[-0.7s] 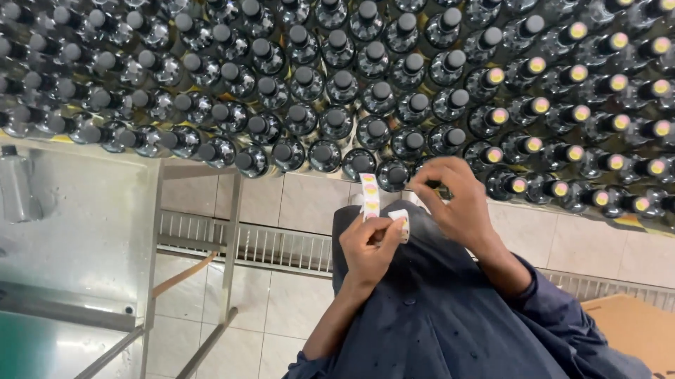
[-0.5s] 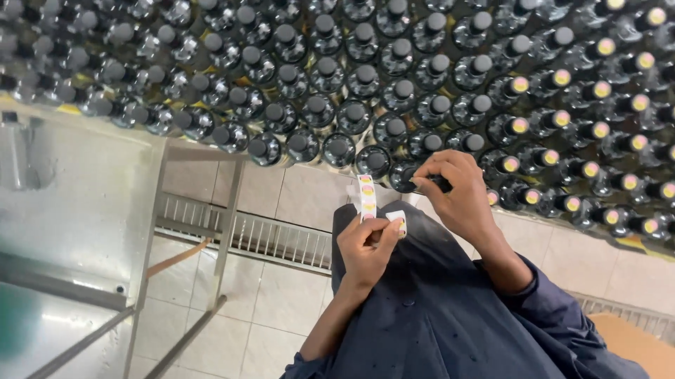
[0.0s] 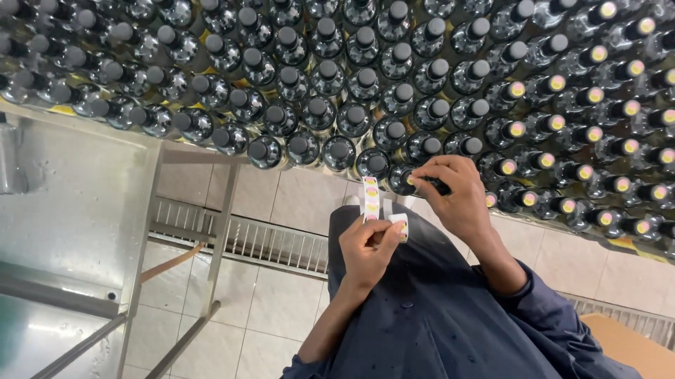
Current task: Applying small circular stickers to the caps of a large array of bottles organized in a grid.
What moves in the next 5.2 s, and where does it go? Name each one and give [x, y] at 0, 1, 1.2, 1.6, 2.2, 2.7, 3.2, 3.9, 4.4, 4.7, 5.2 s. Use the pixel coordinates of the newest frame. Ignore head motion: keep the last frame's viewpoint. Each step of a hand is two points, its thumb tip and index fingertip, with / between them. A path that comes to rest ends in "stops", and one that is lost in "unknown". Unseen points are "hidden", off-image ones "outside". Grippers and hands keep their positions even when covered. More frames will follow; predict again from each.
roll of stickers with white backing strip: [382, 215] [406, 220] [407, 218] [421, 215] [426, 205] [425, 202] [425, 203] [447, 201] [468, 189] [469, 185] [464, 185]
round pink and yellow sticker: hidden hidden hidden [444, 219] [476, 148] stops
round pink and yellow sticker: hidden hidden hidden hidden hidden hidden hidden hidden [531, 139] [489, 105] [476, 111]
left hand: [398, 222]/[395, 232] [421, 232]/[413, 232] [428, 236]/[419, 214] [435, 231]/[430, 232] [442, 218]/[430, 228] [440, 215]/[428, 226] [437, 218]/[426, 230] [456, 220]/[457, 213] [486, 205]/[474, 209] [491, 199]/[478, 207] [486, 196]/[473, 207]
right hand: [413, 181]/[415, 171] [427, 232]/[423, 222] [435, 229]/[432, 221] [447, 217]/[448, 211] [477, 147]/[476, 143] [479, 146]/[482, 132] [505, 130]/[495, 145] [472, 218]/[472, 204] [526, 138]/[527, 135] [494, 101]/[493, 101] [477, 108]/[478, 107]

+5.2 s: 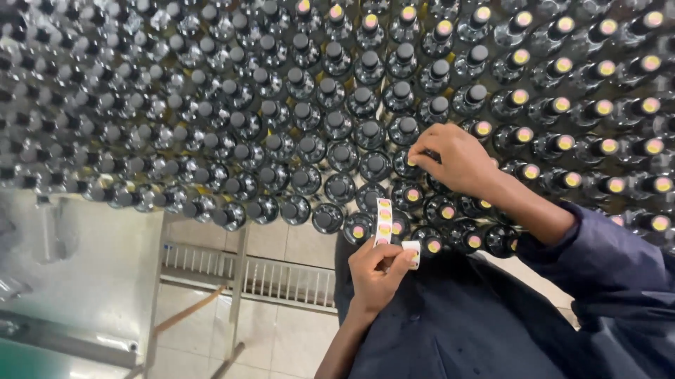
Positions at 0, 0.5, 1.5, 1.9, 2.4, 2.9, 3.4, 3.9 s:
roll of stickers with white backing strip: [393, 237] [366, 223] [367, 200] [374, 199] [371, 201] [360, 201] [360, 203] [356, 195]
round pink and yellow sticker: hidden hidden hidden [386, 202] [406, 124] [404, 124] [407, 122] [396, 118]
left hand: [412, 247]/[406, 257] [379, 241]/[373, 250] [383, 223]/[381, 207] [388, 215]/[385, 213] [386, 214]/[378, 221] [376, 214]/[367, 223] [376, 218]/[365, 228] [374, 202]/[367, 214]
right hand: [412, 158]/[414, 156] [408, 162]/[416, 133] [388, 215]/[385, 201] [394, 205]/[389, 201] [413, 124]/[413, 121] [409, 123]/[409, 118] [406, 116]/[411, 117] [372, 211]/[371, 195]

